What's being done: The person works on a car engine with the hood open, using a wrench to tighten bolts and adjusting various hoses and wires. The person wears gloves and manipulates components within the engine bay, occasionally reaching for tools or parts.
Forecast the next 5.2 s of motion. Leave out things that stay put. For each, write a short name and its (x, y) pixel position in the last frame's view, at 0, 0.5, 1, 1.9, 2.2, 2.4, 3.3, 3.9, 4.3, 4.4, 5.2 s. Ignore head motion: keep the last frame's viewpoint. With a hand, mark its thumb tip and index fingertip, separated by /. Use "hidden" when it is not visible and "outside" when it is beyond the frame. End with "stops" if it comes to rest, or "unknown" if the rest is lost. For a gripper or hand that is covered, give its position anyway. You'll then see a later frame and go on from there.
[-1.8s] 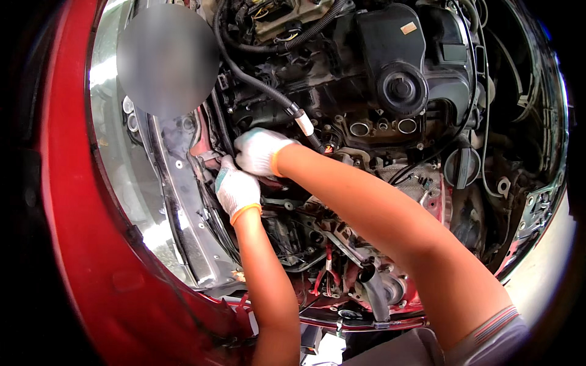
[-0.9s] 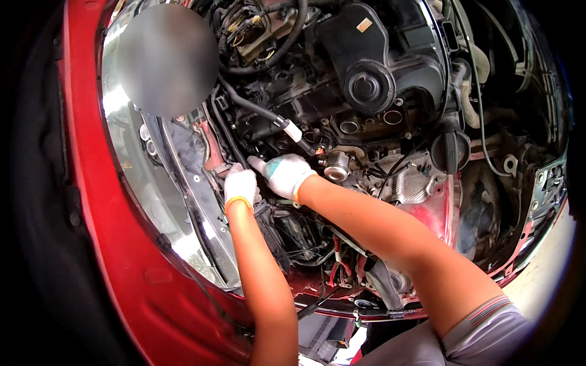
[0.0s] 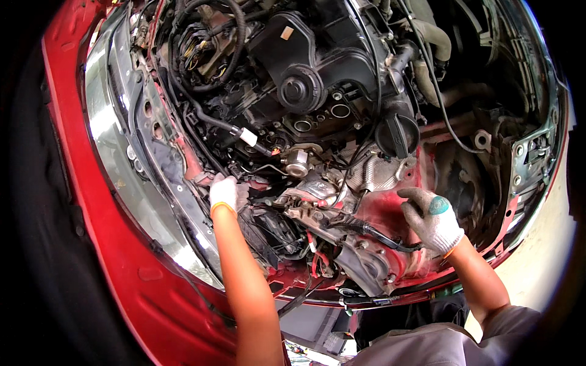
left hand: (233, 180)/(233, 174) (229, 178)/(238, 186) (238, 181)/(238, 186) (239, 182)/(238, 182) (232, 188)/(229, 177) (232, 182)/(227, 169) (236, 180)/(232, 173) (221, 197)/(216, 184) (240, 224)/(235, 213) (246, 223)/(241, 212) (264, 220)/(259, 211)
right hand: (408, 207)/(406, 194) (378, 214)/(372, 203) (261, 199)/(262, 190) (254, 189)/(259, 188) (258, 188)/(262, 186) (258, 186)/(263, 184) (266, 187)/(268, 184) (277, 204)/(277, 198) (403, 207)/(398, 200) (408, 206)/(405, 200) (280, 204)/(275, 195)

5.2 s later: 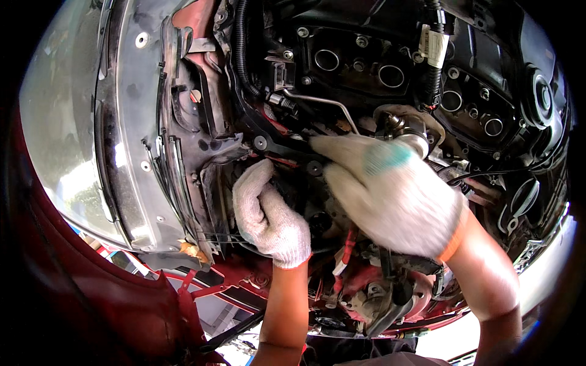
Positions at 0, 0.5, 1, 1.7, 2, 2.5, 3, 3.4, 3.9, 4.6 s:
black wiring connector with cable: hidden hidden hidden hidden hidden hidden hidden (303, 121) (319, 118) (306, 124)
left hand: (264, 188)/(266, 169) (268, 185)/(273, 165) (269, 184)/(275, 166) (272, 184)/(279, 168) (271, 183)/(277, 167) (269, 179)/(276, 165) (270, 180)/(279, 165) (258, 181)/(259, 158) (304, 134)/(296, 112) (278, 137)/(282, 123)
right hand: (348, 185)/(342, 164) (311, 145)/(306, 143) (282, 130)/(285, 137) (300, 143)/(300, 145) (301, 144)/(299, 145) (290, 144)/(287, 143) (310, 150)/(311, 147) (313, 151)/(317, 139) (336, 122)/(305, 97) (367, 157)/(346, 133)

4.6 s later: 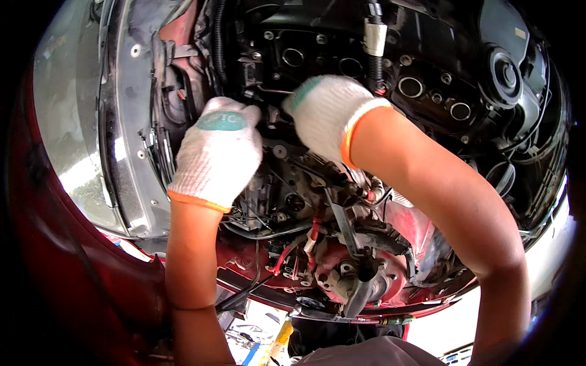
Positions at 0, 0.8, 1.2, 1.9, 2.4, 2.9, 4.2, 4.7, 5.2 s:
left hand: (246, 129)/(250, 116) (247, 130)/(259, 120) (246, 130)/(261, 114) (268, 124)/(261, 120) (262, 117)/(256, 107) (262, 120)/(253, 112) (249, 126)/(242, 122) (267, 122)/(261, 115) (257, 125)/(254, 116)
right hand: (331, 144)/(313, 123) (307, 120)/(285, 104) (283, 116)/(275, 99) (307, 128)/(297, 113) (291, 122)/(285, 107) (289, 123)/(281, 105) (269, 122)/(257, 104) (301, 113)/(305, 97) (320, 134)/(314, 113)

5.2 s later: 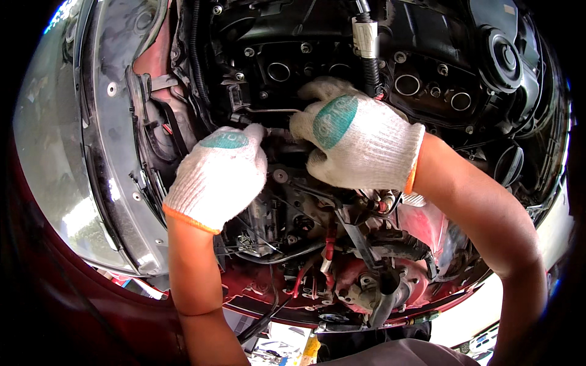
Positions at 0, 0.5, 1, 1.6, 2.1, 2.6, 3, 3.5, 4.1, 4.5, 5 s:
black wiring connector with cable: (277, 136) (296, 109) (286, 116) (275, 110) (275, 114) (275, 119) (275, 123) (274, 130) (270, 123) (273, 121) (265, 123)
left hand: (254, 148)/(249, 139) (268, 142)/(272, 130) (301, 164)/(294, 160) (306, 156)/(304, 131) (268, 144)/(272, 117) (246, 141)/(249, 125) (243, 133)/(261, 122) (248, 143)/(262, 115) (258, 128)/(270, 104) (264, 125)/(271, 105) (251, 121)/(269, 97)
right hand: (322, 149)/(312, 127) (308, 125)/(297, 94) (307, 131)/(292, 100) (287, 141)/(290, 98) (274, 170)/(281, 113) (295, 126)/(287, 109) (301, 140)/(288, 106) (310, 151)/(293, 123) (308, 131)/(295, 119) (311, 131)/(301, 118) (293, 129)/(280, 119)

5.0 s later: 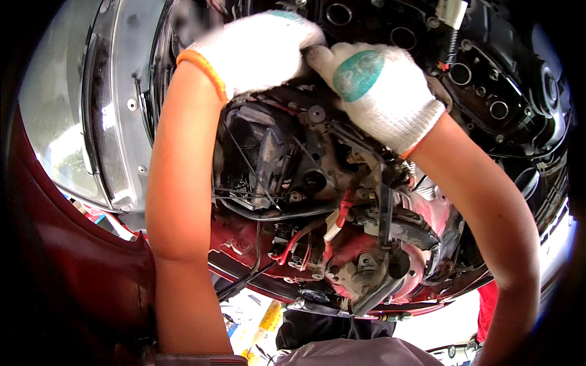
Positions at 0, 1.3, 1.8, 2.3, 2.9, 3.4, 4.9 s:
black wiring connector with cable: (308, 60) hidden hidden (307, 74) (285, 71) (302, 87) (315, 78)
left hand: (293, 54)/(318, 38) (314, 43)/(309, 41) (300, 49)/(301, 39) (244, 31)/(254, 5) (266, 129)/(267, 105) (272, 121)/(282, 106) (274, 95)/(282, 76)
right hand: (338, 75)/(327, 60) (313, 85)/(320, 57) (326, 72)/(314, 58) (339, 91)/(315, 60) (325, 91)/(303, 82) (328, 95)/(299, 67) (354, 88)/(333, 57)

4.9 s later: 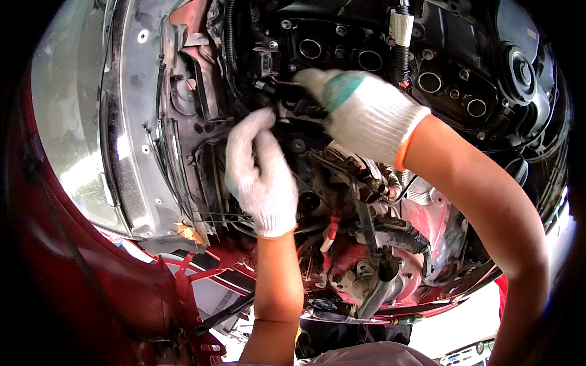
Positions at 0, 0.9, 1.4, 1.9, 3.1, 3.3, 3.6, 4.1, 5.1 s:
black wiring connector with cable: (298, 111) (307, 105) (303, 106) (311, 106) (295, 111) (288, 115) (294, 111) (279, 99) (275, 105)
left hand: (262, 133)/(266, 116) (306, 117)/(305, 89) (309, 116)/(306, 92) (301, 111)/(303, 92) (219, 134)/(235, 104) (240, 153)/(253, 120) (235, 151)/(235, 121) (212, 122)/(260, 102) (246, 46)/(221, 65)
right hand: (333, 114)/(311, 89) (331, 102)/(327, 89) (324, 104)/(326, 86) (324, 122)/(334, 96) (309, 122)/(325, 112) (321, 116)/(323, 114) (330, 127)/(332, 121) (310, 115)/(307, 112) (457, 229)/(460, 218)

